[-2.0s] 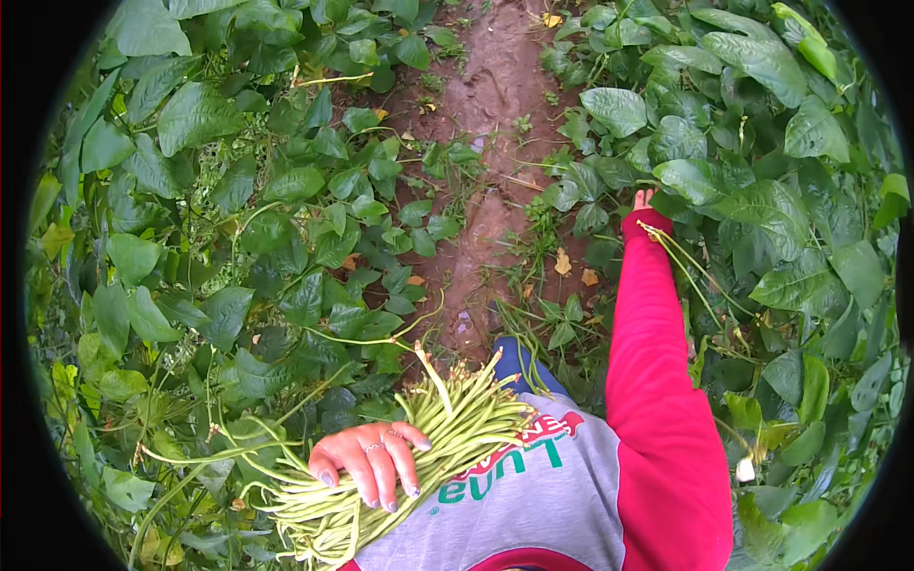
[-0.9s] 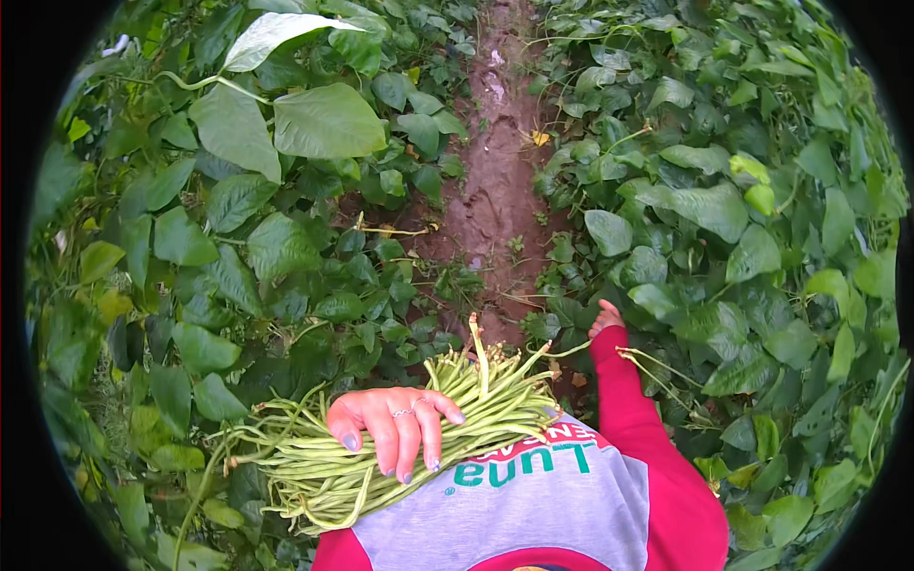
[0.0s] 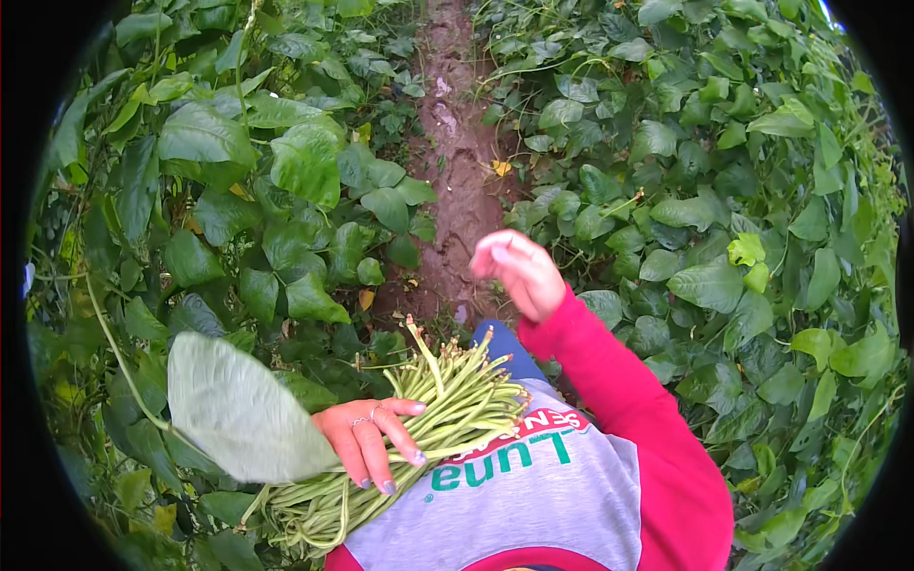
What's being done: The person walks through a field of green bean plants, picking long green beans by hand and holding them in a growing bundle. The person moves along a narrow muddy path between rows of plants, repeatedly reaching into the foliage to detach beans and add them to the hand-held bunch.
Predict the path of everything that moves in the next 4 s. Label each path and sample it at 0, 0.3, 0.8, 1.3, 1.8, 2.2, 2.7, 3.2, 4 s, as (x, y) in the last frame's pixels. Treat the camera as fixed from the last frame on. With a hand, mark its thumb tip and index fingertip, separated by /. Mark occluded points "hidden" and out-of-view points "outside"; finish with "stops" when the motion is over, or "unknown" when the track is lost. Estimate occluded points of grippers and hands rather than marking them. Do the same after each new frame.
bundle of long green beans: (407, 443) (402, 447) (422, 390) (445, 349) (446, 356) (451, 351) (436, 355) (433, 349) (429, 340)
left hand: (328, 465)/(362, 489) (332, 501)/(370, 520) (358, 413)/(410, 459) (370, 362)/(419, 413) (365, 375)/(410, 422) (369, 366)/(411, 414) (356, 368)/(405, 416) unknown
right hand: (505, 250)/(488, 247) (617, 217)/(620, 215) (613, 204)/(615, 203) (613, 208)/(602, 209) (613, 208)/(601, 208) (619, 209)/(607, 207) (629, 205)/(620, 196) (652, 212)/(644, 200) (650, 203)/(647, 206)

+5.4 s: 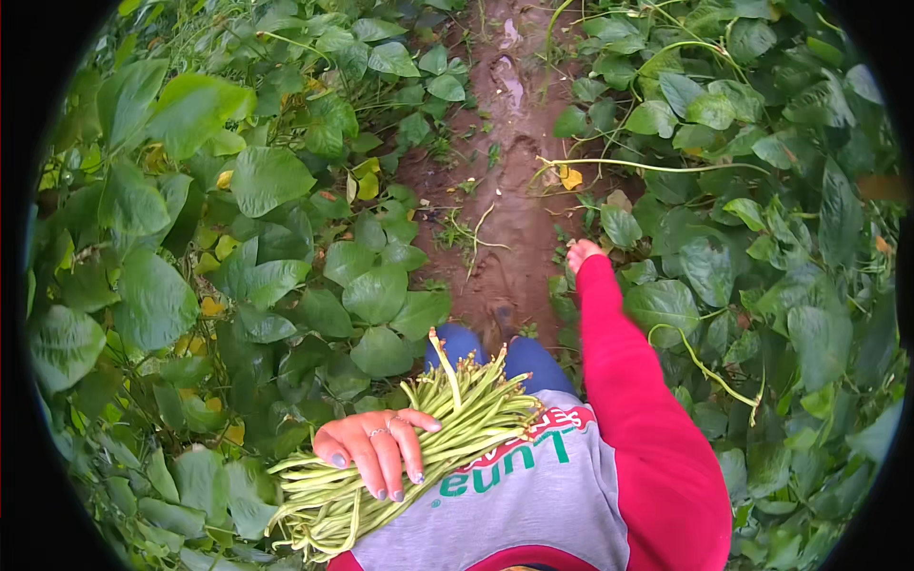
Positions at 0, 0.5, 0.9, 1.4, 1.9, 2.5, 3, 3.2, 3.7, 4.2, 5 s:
bundle of long green beans: (407, 457) (428, 292) (416, 237) (412, 205) (417, 192) (389, 137) (374, 103) (373, 72) outside outside outside
pair of long green beans: hidden (567, 210) (562, 207) (569, 208) (565, 205) (523, 148) (556, 127) (536, 131) (576, 93) (616, 56) (618, 11)
left hand: (344, 451)/(379, 488) (418, 278)/(424, 315) (407, 225)/(410, 255) (399, 194)/(402, 221) (403, 180)/(408, 207) (345, 126)/(360, 158) (298, 99)/(321, 137) (295, 68)/(320, 104) outside outside outside
right hand: (583, 243)/(578, 243) (607, 203)/(616, 201) (589, 196)/(590, 185) (582, 181)/(583, 186) (584, 169)/(590, 167) (577, 117)/(571, 119) (570, 93)/(567, 102) (572, 96)/(567, 102) (518, 52)/(522, 54) (677, 59)/(670, 57) (670, 11)/(674, 10)

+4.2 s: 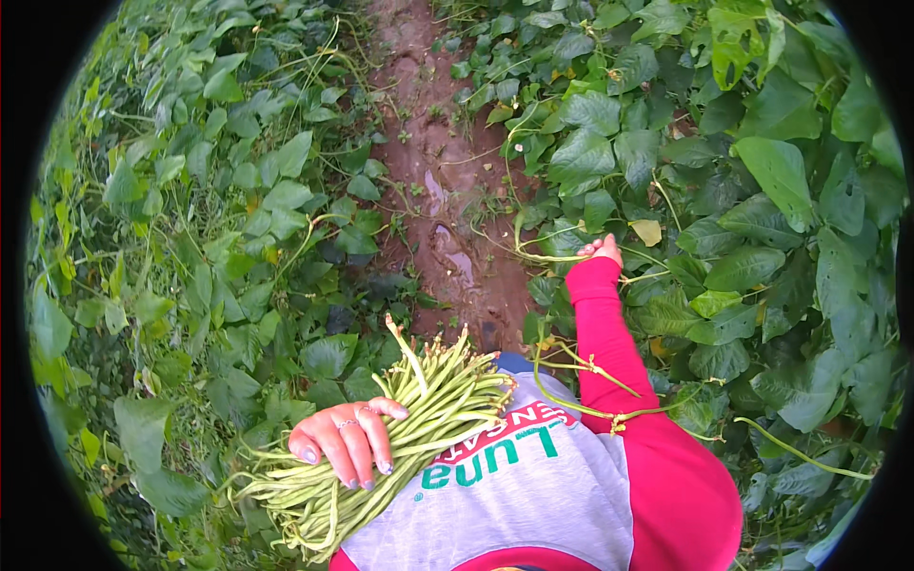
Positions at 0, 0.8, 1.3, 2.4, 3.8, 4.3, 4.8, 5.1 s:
bundle of long green beans: (378, 443) (312, 392) (279, 398) (233, 350) (288, 377) (305, 385) (319, 350) (352, 350)
pair of long green beans: (546, 257) (541, 248) (555, 304) (327, 252) hidden hidden hidden hidden
curved green bean pod: hidden hidden hidden (543, 291) (543, 291) (546, 310) (548, 327) (593, 445)
left hand: (314, 453)/(353, 485) (249, 378)/(278, 423) (210, 374)/(237, 419) (288, 296)/(332, 319) (215, 333)/(236, 389) (228, 337)/(245, 397) (229, 291)/(232, 351) (262, 281)/(252, 330)
right hand: (609, 235)/(603, 239) (603, 234)/(606, 222) (623, 276)/(624, 260) (267, 530)/(296, 490) (560, 308)/(552, 308) (555, 269)/(553, 268) (545, 291)/(536, 286) (545, 343)/(546, 345)

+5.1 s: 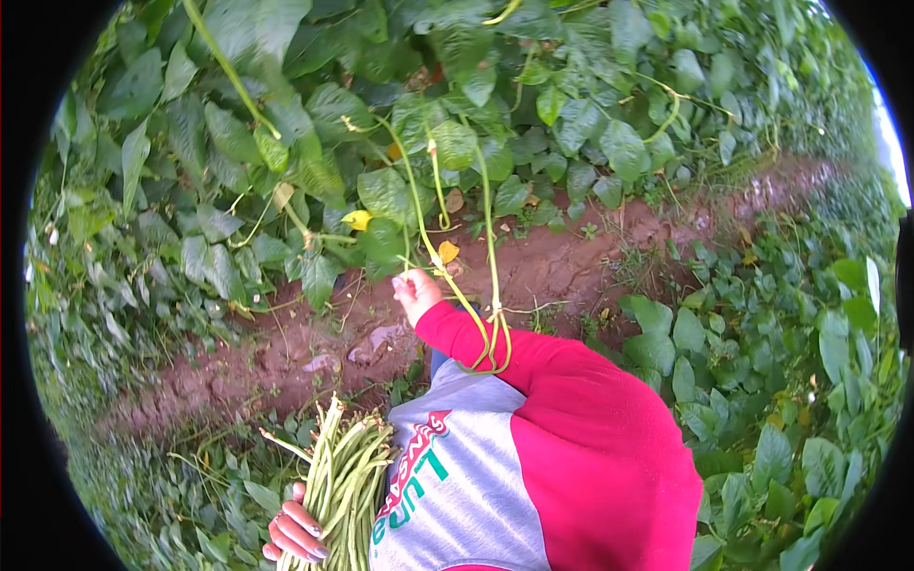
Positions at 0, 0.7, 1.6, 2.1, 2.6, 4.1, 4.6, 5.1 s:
bundle of long green beans: (340, 488) (348, 488) (386, 560) (345, 555) (291, 556) (309, 537) (285, 546) (278, 560)
curved green bean pod: (406, 271) (396, 358) (312, 424) (224, 401) (152, 482) hidden hidden hidden
curled green bean pod: hidden hidden hidden hidden hidden (337, 423) (319, 460) (308, 476)
left hand: (269, 541)/(315, 557) (266, 538)/(311, 552) outside outside outside (315, 554)/(307, 546) (296, 569)/(289, 562) outside
right hand: (393, 283)/(396, 281) (343, 257)/(328, 256) (340, 271)/(336, 264) (308, 262)/(303, 264) (226, 368)/(235, 375) (334, 419)/(332, 422) (312, 466)/(319, 469) (315, 491)/(321, 494)

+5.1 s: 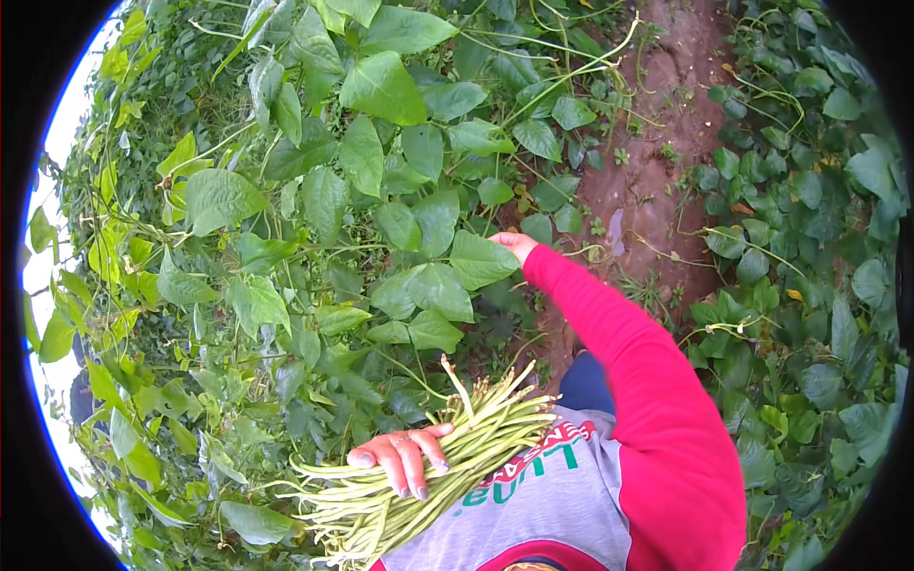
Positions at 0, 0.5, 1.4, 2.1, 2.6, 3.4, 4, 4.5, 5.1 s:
bundle of long green beans: (428, 471) (458, 467) (442, 484) (498, 436) (510, 476) (506, 456) (440, 417) (419, 524) outside
curled green bean pod: (513, 282) (499, 277) (491, 509) hidden hidden hidden hidden hidden hidden
long green bean pod: (660, 253) (660, 253) (660, 253) (660, 253) (661, 229) (641, 142) (632, 71) (586, 100) hidden
left hand: (369, 454)/(405, 493) (366, 466)/(404, 504) (393, 426)/(427, 458) (432, 427)/(457, 473) (447, 452)/(474, 493) (437, 408)/(495, 244) (368, 389)/(351, 222) (247, 458)/(164, 342) unknown
right hand: (487, 245)/(479, 246) (507, 203)/(506, 216) (551, 554)/(553, 540) (715, 232)/(720, 226) (726, 215)/(722, 207) (643, 143)/(648, 137) (605, 86)/(612, 81) (587, 113)/(576, 107) (544, 58)/(558, 59)

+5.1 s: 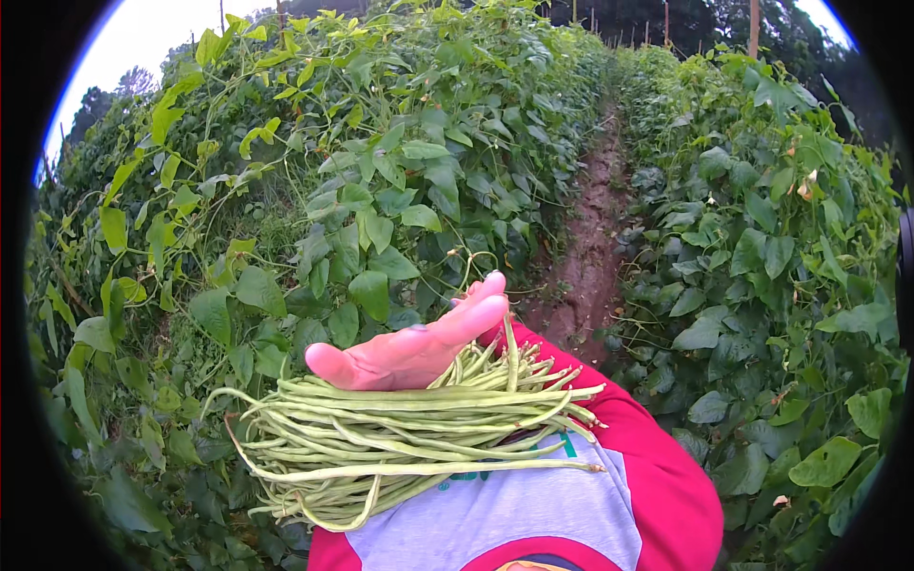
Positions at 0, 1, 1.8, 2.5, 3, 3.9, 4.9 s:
bundle of long green beans: (411, 435) (402, 413) (433, 350) (424, 432) (393, 477) (370, 469) (466, 373)
long green bean pod: hidden (470, 327) (549, 310) (469, 297) (463, 254) (528, 257) (495, 346)
left hand: (311, 369)/(415, 372) (313, 389)/(390, 423) (371, 342)/(445, 372) (384, 383)/(393, 285) (343, 391)/(350, 298) (312, 381)/(333, 296) (380, 312)/(423, 387)
right hand: (452, 300)/(461, 302) (459, 324)/(458, 325) (547, 256)/(547, 266) (476, 275)/(460, 270) (461, 205)/(449, 209) (490, 243)/(485, 255) (547, 295)/(542, 314)

